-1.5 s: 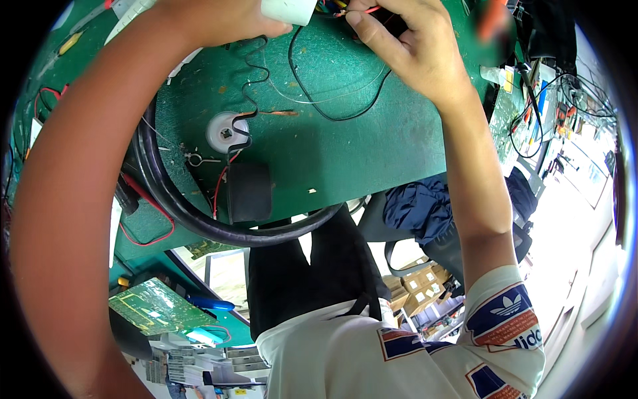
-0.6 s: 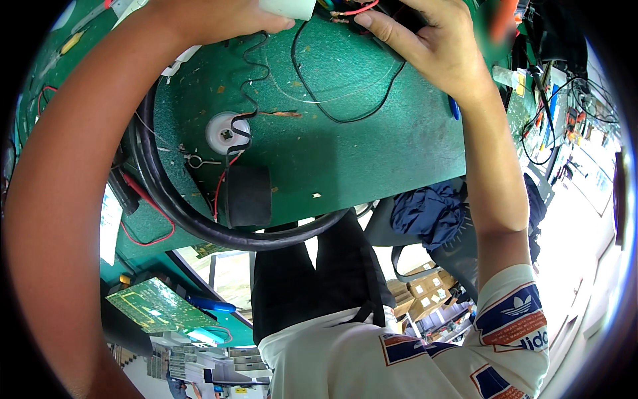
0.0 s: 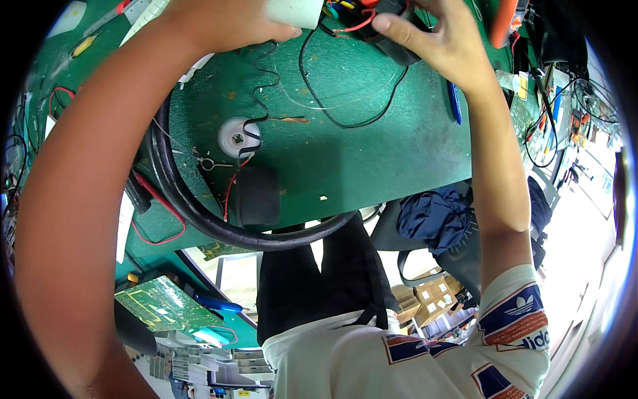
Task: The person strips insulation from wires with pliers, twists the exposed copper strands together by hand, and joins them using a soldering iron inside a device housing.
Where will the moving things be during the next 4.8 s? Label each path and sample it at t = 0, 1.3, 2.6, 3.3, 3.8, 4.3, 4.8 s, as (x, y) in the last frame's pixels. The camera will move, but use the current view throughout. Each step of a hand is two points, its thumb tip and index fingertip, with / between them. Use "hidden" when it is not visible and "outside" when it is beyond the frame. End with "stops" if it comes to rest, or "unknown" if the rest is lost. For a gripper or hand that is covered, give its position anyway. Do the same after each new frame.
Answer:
white charging gun with black plug and thick cable: (294, 12) (241, 30) outside outside outside outside outside
left hand: (290, 25)/outside (338, 192)/(335, 190) (171, 227)/(190, 240) (114, 186)/(121, 199) (122, 172)/(125, 192) (122, 170)/(115, 183) (120, 171)/(112, 185)
right hand: (376, 37)/outside (347, 39)/outside (334, 30)/outside (325, 32)/outside (330, 34)/outside (323, 35)/outside (317, 33)/outside

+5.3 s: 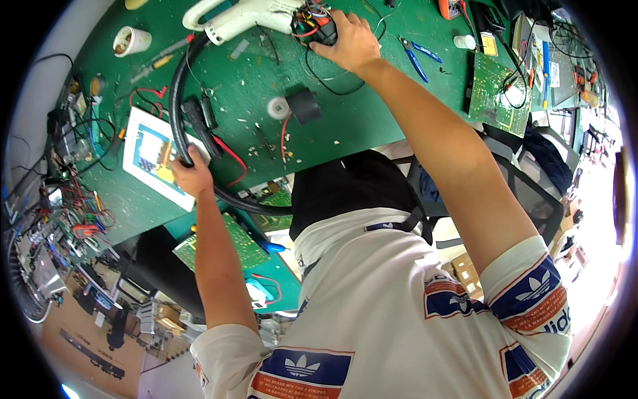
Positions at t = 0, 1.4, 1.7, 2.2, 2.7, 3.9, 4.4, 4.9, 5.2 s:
metal tweezers: hidden hidden hidden hidden (142, 121) (279, 42) stops
left hand: (193, 145)/(184, 159) (196, 124)/(180, 118) (271, 83)/(267, 77) (163, 114)/(163, 125) (146, 118)/(146, 129) (300, 37)/(306, 42) (297, 32)/(304, 33) stops
right hand: (314, 48)/(331, 13) (320, 49)/(336, 11) (311, 48)/(306, 23) (323, 35)/(323, 13) (334, 54)/(338, 43) (321, 40)/(322, 35) (323, 38)/(321, 34) (319, 27)/(319, 26) (319, 33)/(318, 29)

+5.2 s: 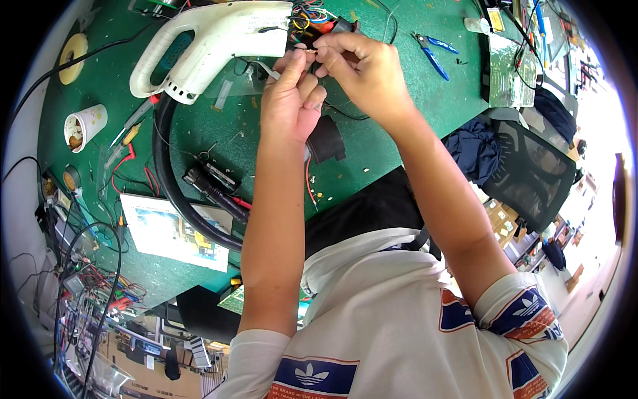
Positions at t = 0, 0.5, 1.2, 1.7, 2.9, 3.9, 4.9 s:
metal tweezers: (269, 71) (270, 72) (303, 94) (280, 71) (297, 61) (300, 56) (308, 54)
left hand: (293, 51)/(303, 50) (296, 49)/(296, 50) (295, 95)/(308, 90) (298, 73)/(287, 57) (308, 58)/(303, 44) (281, 75)/(288, 55) (289, 84)/(289, 74)

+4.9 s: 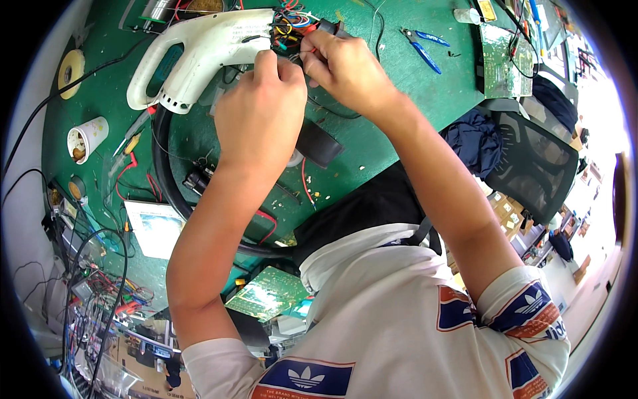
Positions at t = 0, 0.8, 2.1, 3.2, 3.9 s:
metal tweezers: (294, 58) (290, 60) (291, 57) (282, 59) (274, 68)
left hand: (277, 88)/(276, 79) (275, 90)/(276, 76) (275, 82)/(273, 79) (258, 80)/(263, 65) (251, 80)/(256, 72)
right hand: (307, 59)/(309, 53) (306, 63)/(306, 54) (307, 65)/(307, 44) (446, 21)/(442, 20) (497, 34)/(491, 35)

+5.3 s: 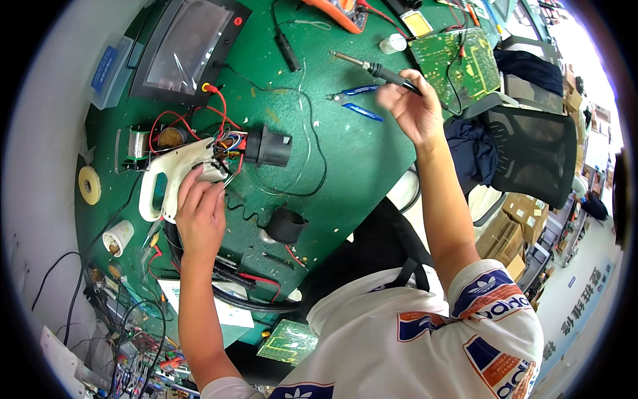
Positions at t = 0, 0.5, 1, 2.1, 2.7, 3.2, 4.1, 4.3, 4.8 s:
black-handled soldering iron: (384, 73) (362, 59) (356, 60) (355, 60) (354, 62) (357, 74) (264, 201) (263, 206) (259, 194)
right hand: (426, 79)/(402, 71) (365, 56)/(361, 52) (355, 58)/(353, 57) (352, 58)/(350, 57) (352, 58)/(350, 58) (368, 74)/(361, 66) (300, 192)/(308, 176) (296, 187)/(307, 176) (294, 179)/(294, 161)

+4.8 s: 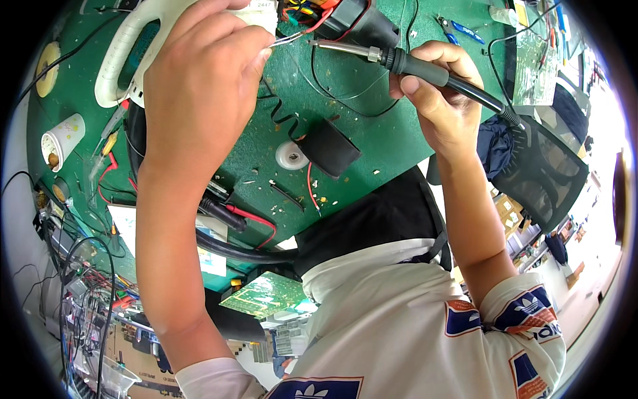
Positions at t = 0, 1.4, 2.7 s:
left hand: (260, 48)/(267, 37) (273, 50)/(274, 40) (273, 53)/(275, 41)
right hand: (408, 81)/(412, 57) (387, 61)/(407, 52) (373, 72)/(401, 61)

